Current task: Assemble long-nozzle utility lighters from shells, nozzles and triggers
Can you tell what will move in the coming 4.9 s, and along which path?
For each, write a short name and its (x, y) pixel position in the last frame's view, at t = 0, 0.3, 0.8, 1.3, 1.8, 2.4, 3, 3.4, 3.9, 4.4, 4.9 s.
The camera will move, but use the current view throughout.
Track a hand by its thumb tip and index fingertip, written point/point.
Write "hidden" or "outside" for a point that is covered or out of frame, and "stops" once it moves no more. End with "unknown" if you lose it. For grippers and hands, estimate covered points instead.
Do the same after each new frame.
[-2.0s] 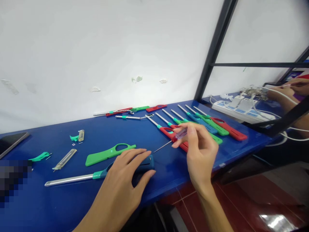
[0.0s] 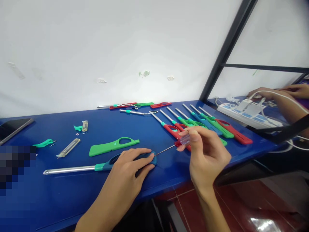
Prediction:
small screwdriver with red and clear handle: (176, 145) (176, 143) (156, 146) (154, 140) (157, 140) (151, 140) (154, 142) (149, 139) (152, 140) (152, 141) (154, 139)
right hand: (191, 130)/(187, 132) (190, 128)/(186, 129) (157, 138)/(152, 127) (160, 132)/(149, 116) (156, 128)/(152, 122) (154, 131)/(142, 119) (152, 131)/(147, 125) (145, 137)/(140, 130) (155, 134)/(148, 124) (158, 134)/(151, 124) (151, 139)/(155, 133)

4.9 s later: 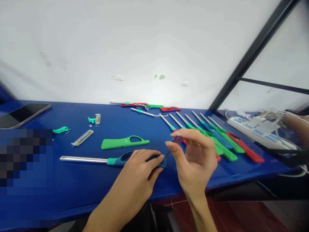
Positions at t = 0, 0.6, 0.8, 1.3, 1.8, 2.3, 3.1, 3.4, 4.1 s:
small screwdriver with red and clear handle: (176, 142) (174, 141) (170, 146) (172, 144) (173, 144) (171, 146) (172, 148) (196, 140) (160, 136)
blue long-nozzle lighter: (118, 162) (118, 162) (118, 162) (119, 161) (119, 162) (119, 163) (120, 162) (120, 163) (120, 173)
left hand: (160, 166)/(167, 157) (160, 166)/(167, 156) (160, 165)/(167, 157) (160, 165)/(167, 157) (160, 166)/(167, 157) (160, 167)/(168, 156) (160, 168)/(168, 160) (161, 168)/(168, 161) (101, 177)/(114, 165)
right hand: (170, 141)/(180, 136) (171, 140)/(170, 131) (177, 140)/(168, 132) (177, 139)/(172, 132) (179, 138)/(173, 131) (174, 141)/(166, 133) (174, 140)/(176, 137) (194, 139)/(210, 139) (135, 182)/(127, 167)

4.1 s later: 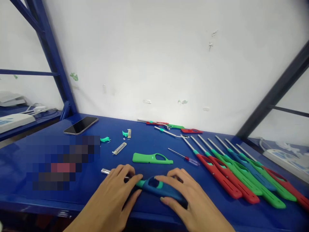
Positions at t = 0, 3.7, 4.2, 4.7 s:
blue long-nozzle lighter: (150, 186) (262, 164) (259, 176) (259, 176)
red lighter half shell: (192, 131) (192, 131) (192, 131) (185, 131)
right hand: (162, 199)/(155, 181) (255, 167)/(256, 163) (212, 145)/(212, 140) (181, 129)/(182, 123)

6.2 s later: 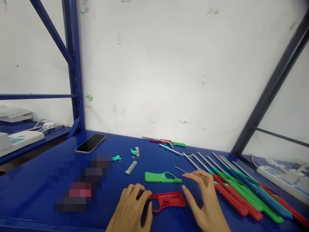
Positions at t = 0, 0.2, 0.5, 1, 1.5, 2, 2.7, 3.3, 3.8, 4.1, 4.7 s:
metal nozzle with teal collar and wires: (155, 139) (155, 139) (155, 139) (155, 139) (153, 136) (153, 140) (146, 143) (154, 140) (145, 180) (140, 183) (138, 184)
left hand: (144, 201)/(151, 191) (152, 204)/(155, 176) (150, 200)/(153, 174) (158, 206)/(156, 177) (161, 209)/(159, 179) (158, 210)/(160, 181) (151, 203)/(157, 184) (149, 200)/(152, 178) (140, 184)/(145, 173) (138, 183)/(142, 178) (135, 183)/(142, 181)
right hand: (188, 186)/(184, 178) (191, 169)/(189, 163) (178, 143)/(175, 138) (164, 142)/(165, 138) (165, 136)/(165, 132) (166, 143)/(166, 140) (148, 147)/(150, 142) (159, 145)/(160, 141) (151, 178)/(151, 178) (167, 165)/(158, 163) (162, 171)/(163, 173)

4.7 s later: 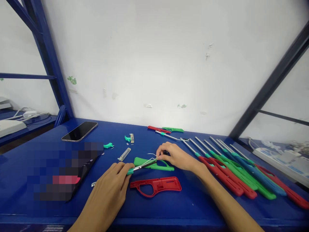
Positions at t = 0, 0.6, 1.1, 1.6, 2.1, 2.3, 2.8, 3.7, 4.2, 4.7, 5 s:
metal nozzle with teal collar and wires: (131, 171) (139, 172) (133, 175) (133, 176) (132, 177) (131, 177) (132, 179) (134, 180) (133, 181) stops
left hand: (127, 171)/(135, 168) (133, 177)/(141, 168) (127, 179)/(144, 173) (127, 181)/(144, 174) (135, 179)/(144, 174) (136, 179)/(144, 175) (127, 182)/(148, 173) (131, 185)/(149, 178) (133, 184)/(147, 177) (131, 183)/(147, 172) (133, 183)/(146, 175)
right hand: (157, 158)/(158, 159) (169, 163)/(167, 167) (171, 174)/(168, 178) (170, 177)/(167, 180) (167, 180)/(162, 180) (166, 180)/(160, 179) (168, 179)/(161, 177) (163, 181)/(153, 180) (158, 186)/(156, 178) (160, 185)/(157, 183) (160, 185)/(157, 186)

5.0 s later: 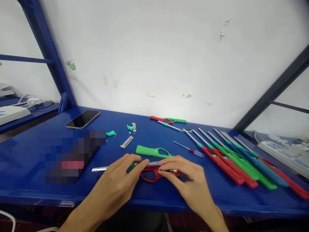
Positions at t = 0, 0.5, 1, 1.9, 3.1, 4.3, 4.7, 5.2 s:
metal nozzle with teal collar and wires: (132, 167) (132, 168) (132, 169) (132, 169) (130, 169) (137, 169) (138, 168) (132, 169)
left hand: (134, 168)/(147, 161) (133, 169)/(147, 164) (133, 170)/(147, 166) (137, 169)/(147, 164) (140, 170)/(148, 165) (140, 169)/(145, 170) (140, 169)/(144, 168) (140, 171)/(150, 168)
right hand: (161, 171)/(158, 171) (162, 171)/(158, 172) (161, 170)/(159, 174) (161, 169)/(160, 164) (161, 171)/(156, 170) (160, 172)/(155, 170) (158, 173)/(154, 165) (147, 176)/(146, 166)

